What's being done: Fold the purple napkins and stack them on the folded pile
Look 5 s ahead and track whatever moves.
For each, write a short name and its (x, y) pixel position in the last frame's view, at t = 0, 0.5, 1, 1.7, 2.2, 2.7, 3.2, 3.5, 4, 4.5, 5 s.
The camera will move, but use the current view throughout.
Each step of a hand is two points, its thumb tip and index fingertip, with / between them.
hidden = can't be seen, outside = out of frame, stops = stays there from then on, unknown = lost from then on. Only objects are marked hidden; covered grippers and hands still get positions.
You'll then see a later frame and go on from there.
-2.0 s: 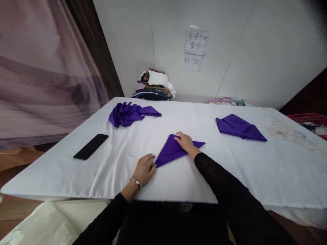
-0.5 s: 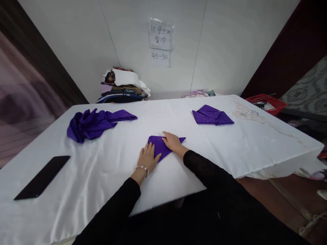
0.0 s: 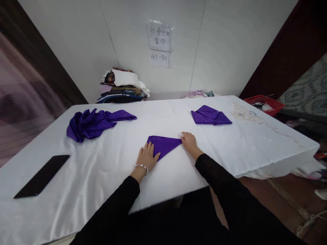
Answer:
purple satin napkin: (161, 146) (161, 147) (156, 150) (155, 149) (155, 149) (156, 148) stops
left hand: (159, 152)/(153, 145) (159, 153)/(154, 144) (146, 162)/(142, 154) (139, 173)/(139, 170) (137, 170)/(140, 171) (139, 167)/(144, 158) (162, 157)/(154, 147) (162, 157)/(154, 147) (161, 158)/(154, 148) (158, 157)/(153, 148) (144, 165)/(151, 160)
right hand: (182, 137)/(181, 133) (155, 151)/(153, 140) (155, 149)/(155, 140) unknown

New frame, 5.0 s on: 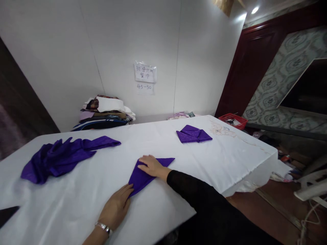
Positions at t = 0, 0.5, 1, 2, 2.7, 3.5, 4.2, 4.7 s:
purple satin napkin: (145, 173) (151, 180) (154, 184) (155, 177) (155, 180) (155, 183) stops
left hand: (129, 200)/(138, 191) (148, 206)/(153, 204) (147, 182)/(149, 189) (142, 180)/(144, 178) (159, 167)/(160, 163) (158, 165)/(163, 164) (160, 166)/(162, 173) (161, 167)/(163, 174)
right hand: (139, 168)/(137, 162) (150, 209)/(142, 206) (158, 194)/(159, 193) (161, 162)/(162, 160) (161, 163)/(158, 158) (163, 167)/(161, 164) (163, 168)/(163, 169) (164, 170)/(164, 171)

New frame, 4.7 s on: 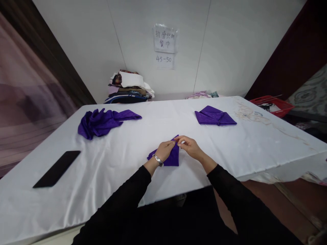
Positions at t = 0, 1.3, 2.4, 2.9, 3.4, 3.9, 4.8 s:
left hand: (176, 142)/(177, 148) (178, 145)/(178, 151) (177, 147)/(179, 151) (177, 147)/(180, 149) (178, 150)/(179, 152) (178, 151)/(181, 154) (176, 151)/(173, 153)
right hand: (178, 145)/(179, 145) (179, 143)/(178, 142) (178, 147)/(174, 142) (180, 150)/(177, 143) (179, 151)/(175, 144) (178, 151)/(175, 143) (177, 145)/(175, 137)

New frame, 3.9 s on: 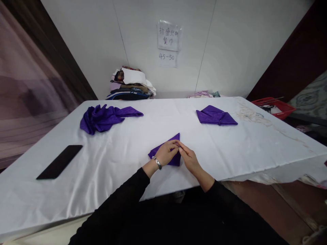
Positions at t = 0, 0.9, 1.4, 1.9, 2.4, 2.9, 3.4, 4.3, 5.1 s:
purple satin napkin: (171, 154) (171, 154) (171, 154) (171, 150) (171, 147) stops
left hand: (178, 148)/(181, 152) (176, 149)/(174, 151) (176, 148)/(174, 150) (164, 153)/(163, 149) (156, 151)/(156, 148) (155, 152)/(155, 147) (154, 150)/(156, 147) (168, 147)/(168, 142) (183, 157)/(180, 146)
right hand: (179, 148)/(176, 140) (178, 143)/(176, 135) (178, 148)/(178, 149) (177, 140)/(178, 141) (175, 135)/(176, 131) (176, 134)/(177, 130) (176, 134)/(176, 130) (177, 133)/(178, 130) (176, 130)/(179, 125)

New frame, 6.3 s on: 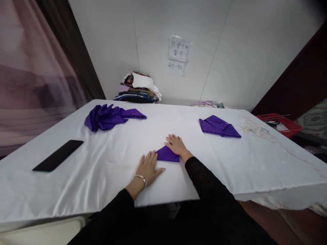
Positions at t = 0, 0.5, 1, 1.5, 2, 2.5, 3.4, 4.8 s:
left hand: (163, 168)/(158, 154) (179, 153)/(172, 142) (178, 155)/(170, 145) (176, 157)/(172, 145) (171, 157)/(165, 146) (159, 154)/(149, 145) (169, 161)/(162, 148) (176, 155)/(172, 145)
right hand: (165, 143)/(166, 138) (169, 143)/(167, 137) (171, 138)/(172, 134) (163, 147)/(163, 140) (165, 144)/(167, 139) (165, 145)/(167, 139) (175, 139)/(176, 134) (168, 160)/(167, 147)

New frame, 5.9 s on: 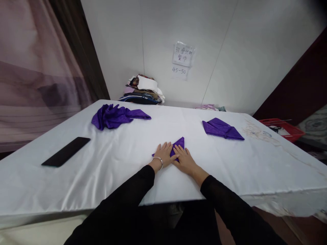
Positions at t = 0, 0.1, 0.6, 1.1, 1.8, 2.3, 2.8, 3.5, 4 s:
left hand: (177, 154)/(173, 145) (177, 154)/(173, 145) (175, 155)/(173, 144) (176, 155)/(172, 145) (175, 155)/(168, 144) (175, 160)/(169, 148) (174, 162)/(168, 148) (170, 160)/(168, 148) (167, 155)/(168, 149)
right hand: (172, 160)/(172, 148) (172, 162)/(173, 150) (169, 152)/(170, 140) (171, 145)/(173, 139) (174, 142)/(176, 136) (174, 142)/(177, 137) (163, 147)/(164, 140) (183, 139)/(182, 133) (184, 152)/(177, 145)

